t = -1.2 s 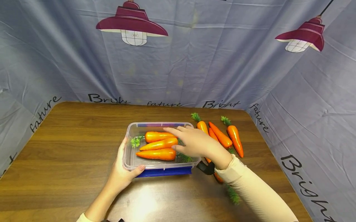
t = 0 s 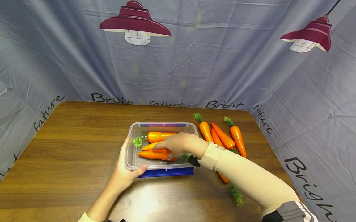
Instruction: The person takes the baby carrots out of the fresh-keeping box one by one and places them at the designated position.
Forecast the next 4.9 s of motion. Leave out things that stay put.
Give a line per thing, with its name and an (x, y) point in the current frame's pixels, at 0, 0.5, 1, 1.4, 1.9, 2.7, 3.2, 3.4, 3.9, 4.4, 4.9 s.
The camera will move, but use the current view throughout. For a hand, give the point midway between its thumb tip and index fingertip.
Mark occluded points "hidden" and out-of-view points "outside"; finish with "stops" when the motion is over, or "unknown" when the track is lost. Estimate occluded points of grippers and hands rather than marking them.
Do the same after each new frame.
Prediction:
orange toy carrot with green leaves: (159, 155) (158, 156) (157, 159) (159, 157) (160, 151) (185, 132) (222, 148) (227, 155) (229, 163) (229, 166) (231, 170)
right hand: (163, 155) (163, 158) (161, 159) (161, 158) (160, 153) (185, 132) (221, 147) (226, 155) (229, 164) (228, 166) (229, 167)

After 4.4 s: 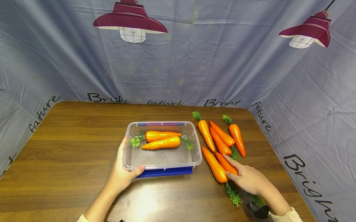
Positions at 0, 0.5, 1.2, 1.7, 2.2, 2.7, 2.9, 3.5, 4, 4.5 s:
orange toy carrot with green leaves: (228, 166) (229, 170) (228, 171) (229, 177) stops
right hand: (227, 164) (228, 165) (229, 165) (231, 161) (213, 136) (177, 129) (167, 133) (161, 144) (162, 146) (162, 149)

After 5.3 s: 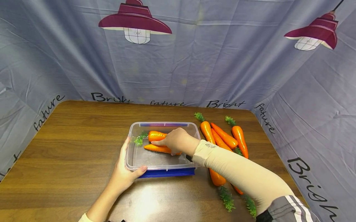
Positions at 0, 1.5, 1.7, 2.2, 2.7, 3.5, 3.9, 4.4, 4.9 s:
orange toy carrot with green leaves: (163, 149) (163, 143) (168, 137) (207, 139) (248, 167) (253, 177) (251, 176) (248, 175) (247, 175)
right hand: (165, 150) (162, 144) (168, 137) (207, 138) (244, 162) (247, 171) (247, 169) (244, 167) (246, 166)

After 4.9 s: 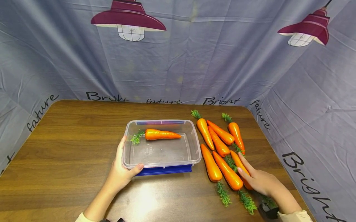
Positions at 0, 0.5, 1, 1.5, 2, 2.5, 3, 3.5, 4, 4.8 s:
orange toy carrot with green leaves: (161, 134) (161, 134) (161, 134) (161, 134) (155, 135) (155, 139) (154, 140) (160, 134) (202, 136) (262, 164)
right hand: (242, 162) (238, 144) (190, 125) (162, 131) (156, 136) (156, 139) (155, 140) (161, 134) (204, 133) (260, 158)

